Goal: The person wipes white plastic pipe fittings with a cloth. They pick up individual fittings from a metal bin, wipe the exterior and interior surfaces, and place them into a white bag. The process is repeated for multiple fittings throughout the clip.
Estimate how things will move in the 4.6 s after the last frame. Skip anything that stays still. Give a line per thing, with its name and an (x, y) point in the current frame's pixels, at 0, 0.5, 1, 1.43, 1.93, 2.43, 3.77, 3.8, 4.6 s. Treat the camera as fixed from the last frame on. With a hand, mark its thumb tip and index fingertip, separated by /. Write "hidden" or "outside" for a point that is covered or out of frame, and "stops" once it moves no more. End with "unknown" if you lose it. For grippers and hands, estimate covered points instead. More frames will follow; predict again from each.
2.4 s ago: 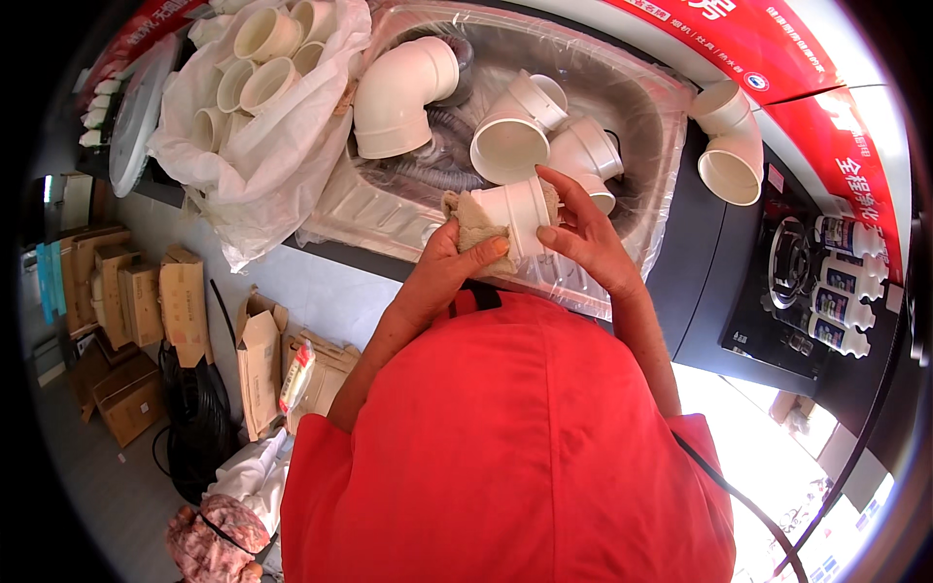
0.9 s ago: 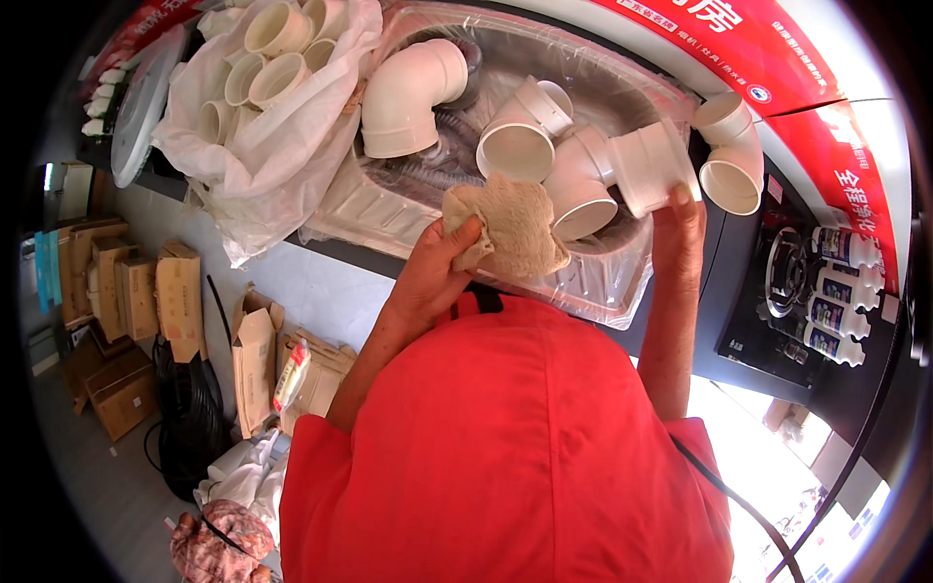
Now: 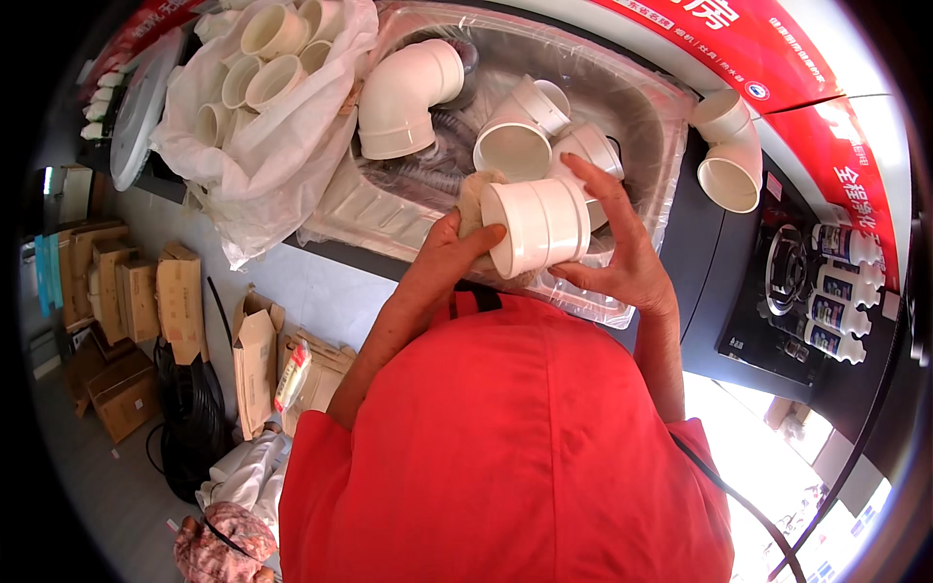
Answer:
short white plastic pipe coupling: (535, 226) (587, 180) (553, 206) (545, 218) (541, 227) (529, 208) (484, 188) stops
beige wiping cloth: (475, 204) (481, 209) (486, 208) (483, 221) (483, 225) (457, 210) (440, 186) stops
left hand: (500, 224)/(505, 207) (449, 195)/(462, 186) (480, 238)/(489, 208) (516, 279)/(517, 237) (522, 293)/(531, 247) (500, 235)/(490, 193) (468, 236)/(475, 205) stops
right hand: (560, 266)/(574, 163) (591, 219)/(616, 154) (556, 245)/(566, 172) (549, 258)/(561, 176) (549, 263)/(555, 187) (534, 239)/(544, 177) (522, 239)/(521, 228) stops

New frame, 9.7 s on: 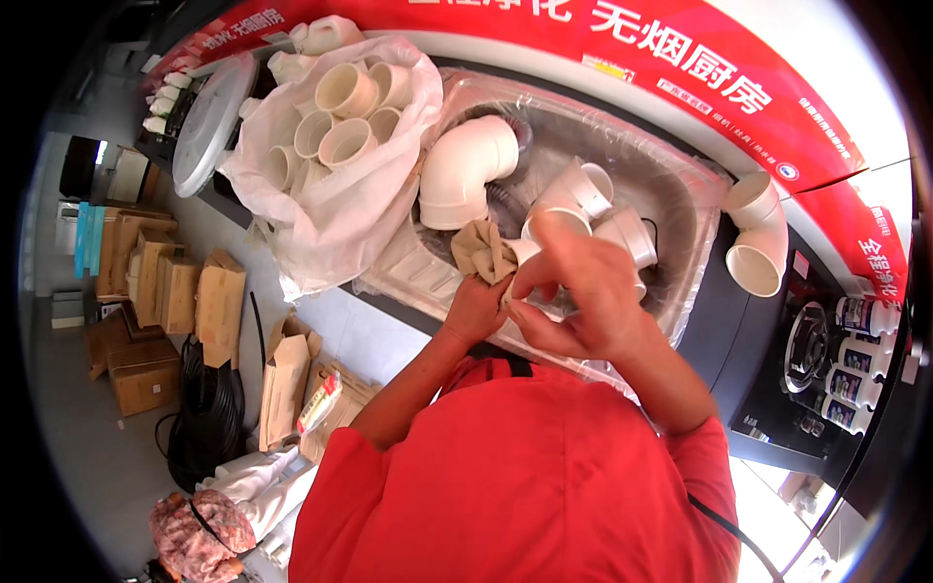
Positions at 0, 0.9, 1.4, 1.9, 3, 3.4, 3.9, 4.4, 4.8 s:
short white plastic pipe coupling: (523, 254) (525, 261) (523, 259) (518, 253) (555, 296) (558, 299) (562, 301) (556, 301) (539, 265)
beige wiping cloth: (483, 252) (485, 252) (483, 252) (481, 248) (511, 313) (514, 312) (523, 313) (527, 320) (496, 258)
left hand: (515, 299)/(520, 270) (510, 300)/(517, 270) (509, 299)/(516, 272) (514, 281)/(512, 264) (534, 303)/(541, 280) (496, 260)/(550, 277) (515, 283)/(542, 285) (545, 332)/(550, 312) (524, 309)/(534, 285)
right hand: (523, 297)/(528, 226) (562, 330)/(629, 247) (543, 289)/(540, 234) (583, 273)/(598, 227) (573, 308)/(581, 260) (579, 303)/(581, 269) (586, 298)/(581, 273) (575, 309)/(575, 272) (564, 315)/(574, 279)

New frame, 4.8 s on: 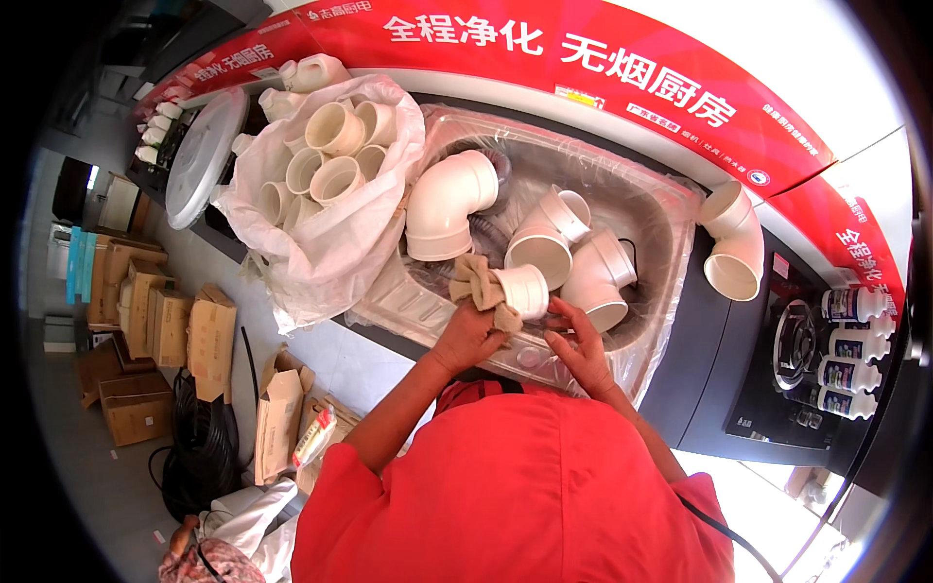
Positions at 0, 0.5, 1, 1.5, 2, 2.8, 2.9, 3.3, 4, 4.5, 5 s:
left hand: (510, 335)/(518, 311) (502, 322)/(504, 304) stops
right hand: (549, 338)/(556, 302) (545, 340)/(549, 322) (546, 339)/(549, 324) (545, 338)/(547, 325) stops

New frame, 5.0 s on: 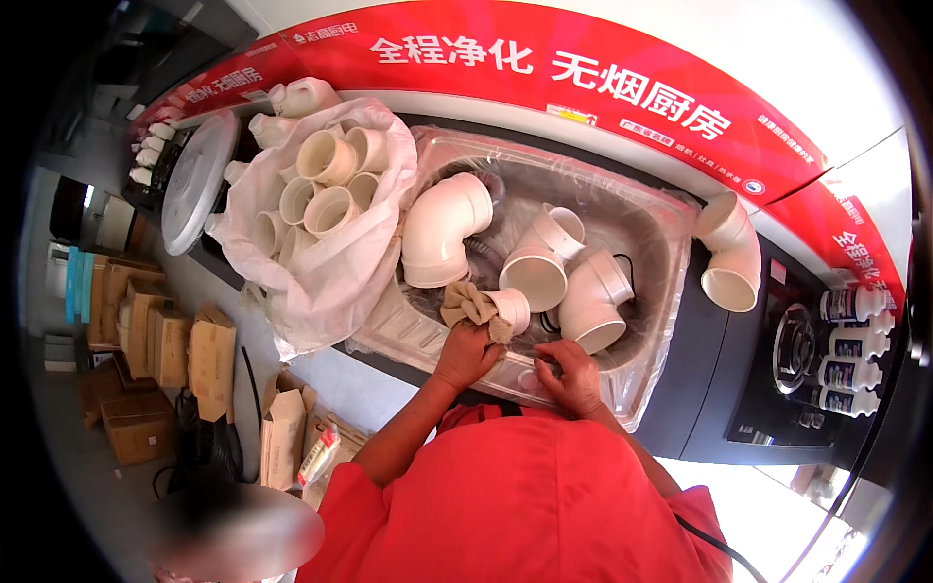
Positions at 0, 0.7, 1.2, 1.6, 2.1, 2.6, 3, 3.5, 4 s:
short white plastic pipe coupling: (509, 310) (530, 320) (534, 340) (528, 354) (534, 355) (528, 350) (530, 361) (529, 352) (521, 343)
beige wiping cloth: (472, 308) (501, 330) (505, 362) (502, 363) (507, 361) (498, 356) (503, 366) (507, 368) (501, 355)
left hand: (500, 346)/(499, 326) (515, 348)/(518, 336) (519, 368)/(526, 352) (518, 385)/(526, 364) (529, 384)/(535, 362) (520, 379)/(516, 355) (525, 394)/(527, 359) (525, 379)/(528, 365) (522, 366)/(522, 348)
right hand: (542, 363)/(543, 351) (549, 353)/(565, 292) (547, 384)/(559, 309) (541, 389)/(551, 327) (549, 361)/(546, 334) (535, 384)/(545, 319) (554, 352)/(535, 345) (545, 380)/(549, 326) (550, 347)/(538, 330)

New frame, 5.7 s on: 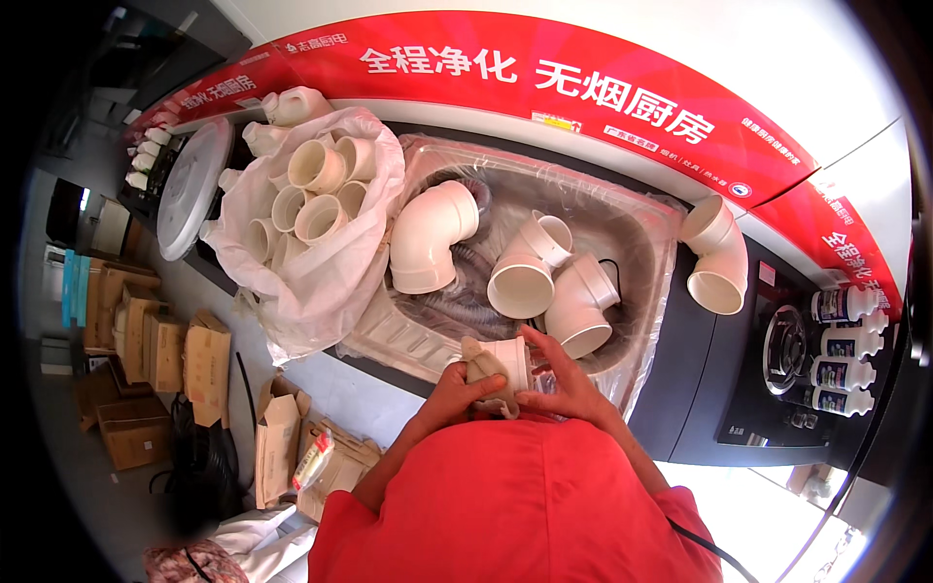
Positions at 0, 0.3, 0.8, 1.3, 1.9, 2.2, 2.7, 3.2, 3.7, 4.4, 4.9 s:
short white plastic pipe coupling: (504, 364) (513, 366) (515, 355) (526, 354) (535, 356) (529, 366) (525, 367) (539, 378) (537, 382) (534, 381) (524, 373)
beige wiping cloth: (485, 373) (494, 376) (497, 365) (510, 363) (514, 371) (510, 375) (504, 373) (519, 385) (516, 386) (510, 386) (502, 383)
left hand: (500, 380)/(504, 371) (511, 388)/(516, 380) (509, 368)/(514, 359) (528, 376)/(529, 364) (533, 382)/(536, 367) (530, 388)/(533, 375) (523, 385)/(527, 375) (538, 398)/(541, 385) (538, 406)/(540, 388) (530, 405)/(532, 389) (519, 390)/(523, 379)
right hand: (521, 393)/(527, 334) (527, 392)/(532, 338) (527, 387)/(534, 324) (542, 365)/(542, 325) (551, 368)/(547, 328) (545, 376)/(540, 337) (540, 392)/(542, 334) (553, 378)/(545, 348) (554, 371)/(543, 362) (552, 366)/(536, 364) (542, 384)/(539, 345)

